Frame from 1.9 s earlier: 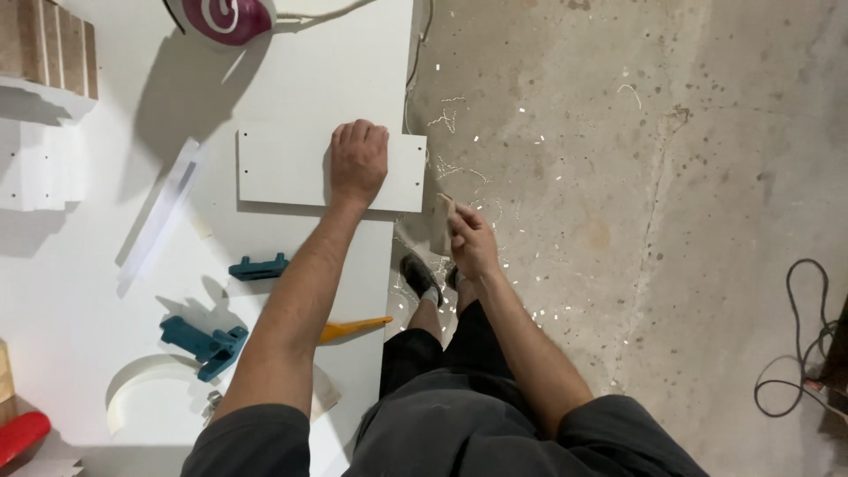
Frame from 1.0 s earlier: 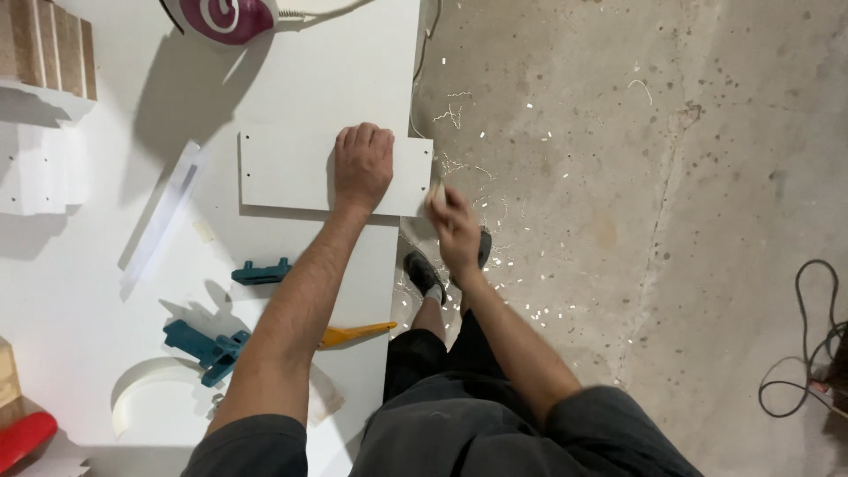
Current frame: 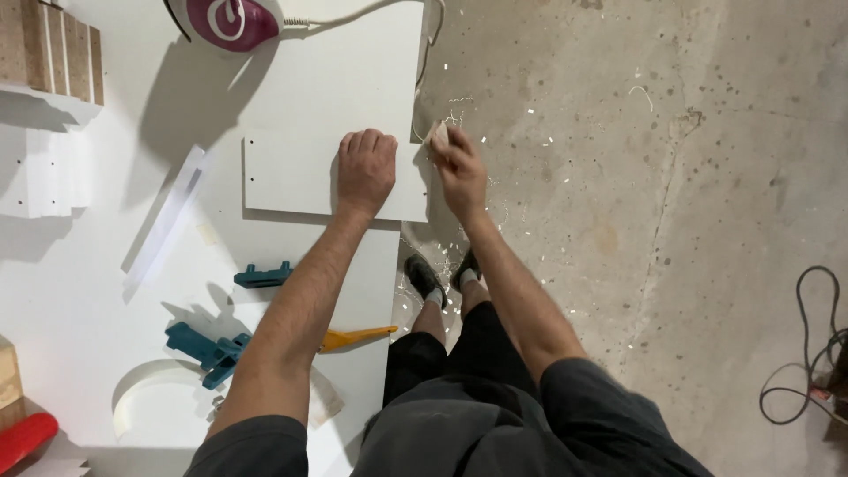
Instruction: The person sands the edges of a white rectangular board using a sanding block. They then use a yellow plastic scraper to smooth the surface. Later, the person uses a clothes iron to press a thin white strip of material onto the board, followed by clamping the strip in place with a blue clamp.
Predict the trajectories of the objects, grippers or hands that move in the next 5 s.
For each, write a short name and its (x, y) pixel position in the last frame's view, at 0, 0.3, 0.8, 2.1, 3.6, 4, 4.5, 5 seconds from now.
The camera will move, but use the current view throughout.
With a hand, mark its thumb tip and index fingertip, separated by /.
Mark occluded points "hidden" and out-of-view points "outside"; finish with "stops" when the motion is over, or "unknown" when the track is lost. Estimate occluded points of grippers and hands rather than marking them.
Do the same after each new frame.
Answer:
wooden sanding block: (439, 142) (440, 145) (439, 144) (440, 206) (439, 190) (430, 193) (402, 274) (365, 306)
right hand: (430, 152)/(432, 140) (431, 158)/(433, 150) (434, 156)/(431, 149) (416, 221)/(411, 217) (429, 199)/(429, 190) (425, 204)/(421, 196) (390, 289)/(383, 283) (429, 213)/(437, 208)

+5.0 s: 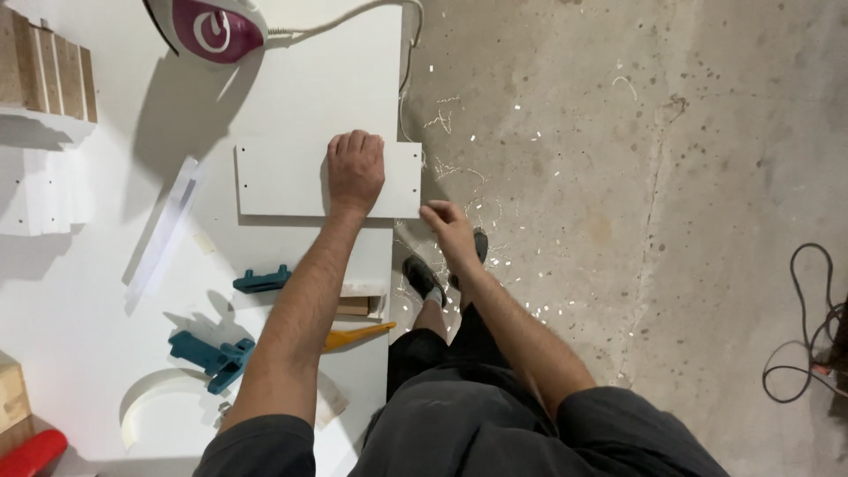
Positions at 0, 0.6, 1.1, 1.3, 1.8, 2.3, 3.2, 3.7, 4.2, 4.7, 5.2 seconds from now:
left hand: (380, 142)/(375, 148) (380, 143)/(376, 150) (381, 145)/(377, 151) (382, 143)/(377, 148) (382, 144)/(377, 150) (383, 144)/(378, 149) (383, 143)/(377, 150) (382, 143)/(378, 150) (387, 144)/(383, 142) (356, 150)/(348, 143) (357, 211)/(359, 230)
right hand: (418, 210)/(427, 204) (414, 195)/(420, 193) (422, 145)/(421, 151) (401, 120)/(408, 137) (421, 227)/(419, 224) (417, 216)/(423, 212) (421, 149)/(424, 149) (416, 183)/(415, 188) (421, 183)/(429, 169) (418, 146)/(415, 133) (422, 168)/(418, 166)

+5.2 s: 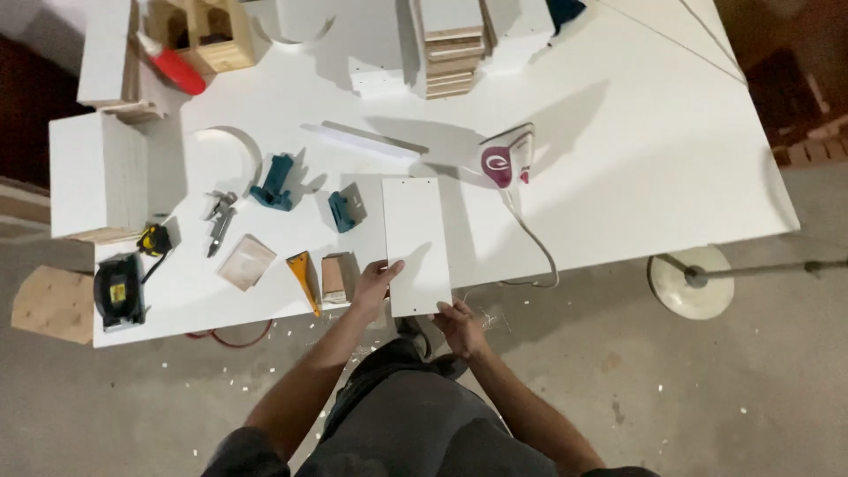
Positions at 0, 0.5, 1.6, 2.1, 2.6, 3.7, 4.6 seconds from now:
white rectangular board: (416, 245) (397, 205) (351, 174) (358, 178) (376, 210) (392, 207) (386, 204)
white edge banding strip: (244, 146) (244, 146) (244, 146) (244, 146) (244, 146) (244, 146) (344, 188)
left hand: (400, 262)/(384, 266) (361, 246)/(349, 245) (343, 234)/(327, 232) (348, 226)/(332, 223) (343, 262)/(330, 257) (341, 246)/(321, 223) (316, 183)/(315, 174)
right hand: (440, 301)/(441, 298) (432, 196)/(457, 137) (348, 235)/(316, 199) (359, 222)/(316, 200) (430, 181)/(424, 131) (437, 191)/(449, 169) (409, 203)/(396, 200)

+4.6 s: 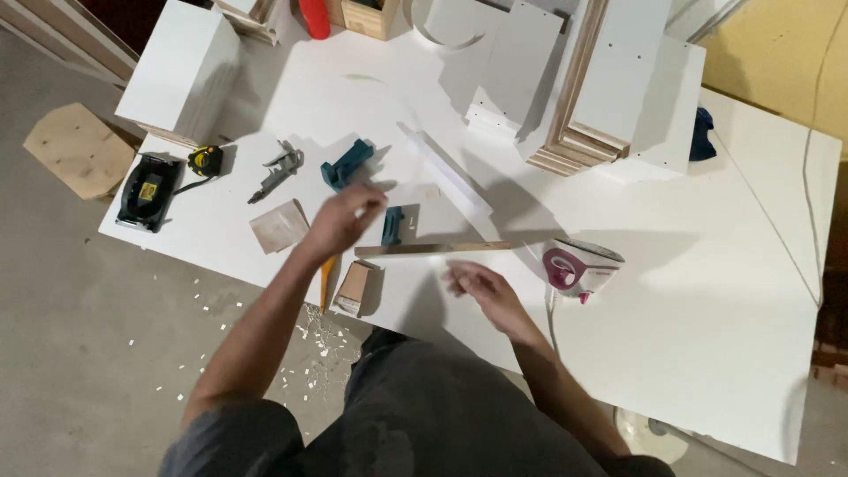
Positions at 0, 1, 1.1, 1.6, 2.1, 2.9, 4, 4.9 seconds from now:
white edge banding strip: (404, 223) (434, 247) (433, 248) (431, 248) (430, 246) (448, 243) (436, 247) (428, 245)
long folded white paper strip: (445, 172) (445, 172) (445, 172) (445, 172) (445, 172) (455, 199) (447, 241) (437, 243)
left hand: (383, 208)/(387, 201) (365, 248)/(358, 240) (363, 250)/(356, 242) (359, 250)/(353, 243) (365, 228)/(361, 217) (448, 195)/(446, 200) (439, 252)/(441, 249) (416, 251)/(425, 246)
right hand: (462, 278)/(448, 263) (506, 240)/(507, 237) (505, 241)/(505, 237) (504, 239)/(503, 235) (504, 238)/(504, 235) (505, 236)/(503, 236) (506, 235)/(509, 233) (490, 245)/(488, 243)

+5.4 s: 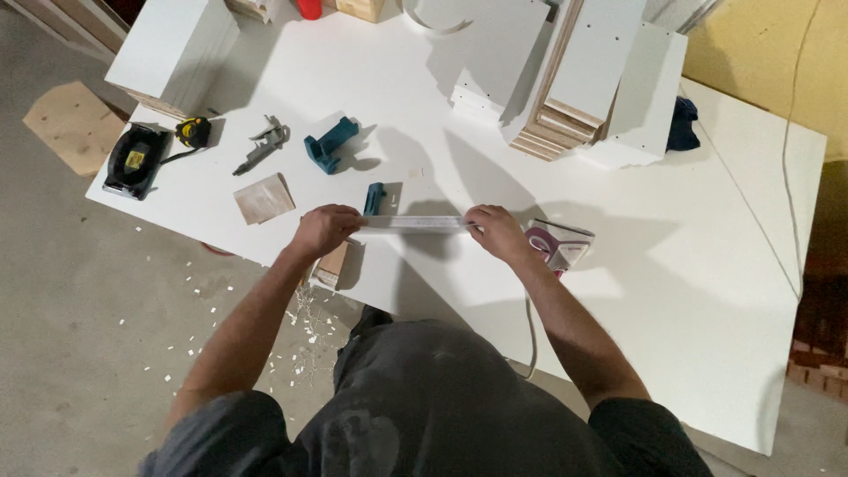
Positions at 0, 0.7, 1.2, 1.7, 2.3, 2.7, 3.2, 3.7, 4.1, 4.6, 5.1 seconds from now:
purple and white clothes iron: (558, 246) (558, 246) (558, 246) (546, 231) (503, 228) (480, 219) (417, 215) (403, 217) (475, 221) (494, 222) (438, 217)
left hand: (360, 226)/(363, 225) (405, 232)/(408, 222) (439, 225)/(438, 227) (439, 225)/(436, 226) (438, 228)/(439, 225) (410, 215)/(409, 205) (344, 223)/(339, 227) (357, 219)/(317, 220) (367, 217)/(320, 219) (367, 216)/(319, 218) (356, 230)/(338, 237)
right hand: (469, 226)/(466, 222) (473, 226)/(471, 221) (515, 276)/(520, 279) (542, 245)/(562, 242) (496, 217)/(520, 213) (472, 212)/(496, 208) (401, 212)/(431, 203) (390, 215)/(417, 207) (467, 215)/(493, 209) (487, 215)/(512, 210) (425, 213)/(452, 206)

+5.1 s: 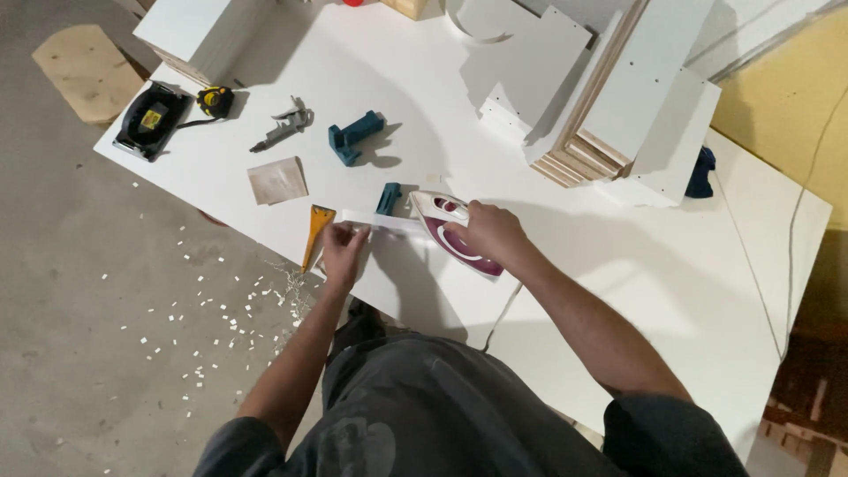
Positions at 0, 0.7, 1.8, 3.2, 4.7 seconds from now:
white rectangular board: (413, 236) (411, 234) (397, 230) (404, 235) (412, 238)
purple and white clothes iron: (458, 232) (397, 225) (337, 216) (410, 226) (418, 226)
left hand: (370, 229)/(350, 234) (360, 225)/(356, 232) (331, 234)/(338, 226) (345, 219)/(343, 225) (372, 229)/(367, 240)
right hand: (447, 226)/(473, 222) (381, 217)/(413, 212) (320, 210)/(351, 202) (399, 222)/(430, 216) (404, 221)/(433, 217)

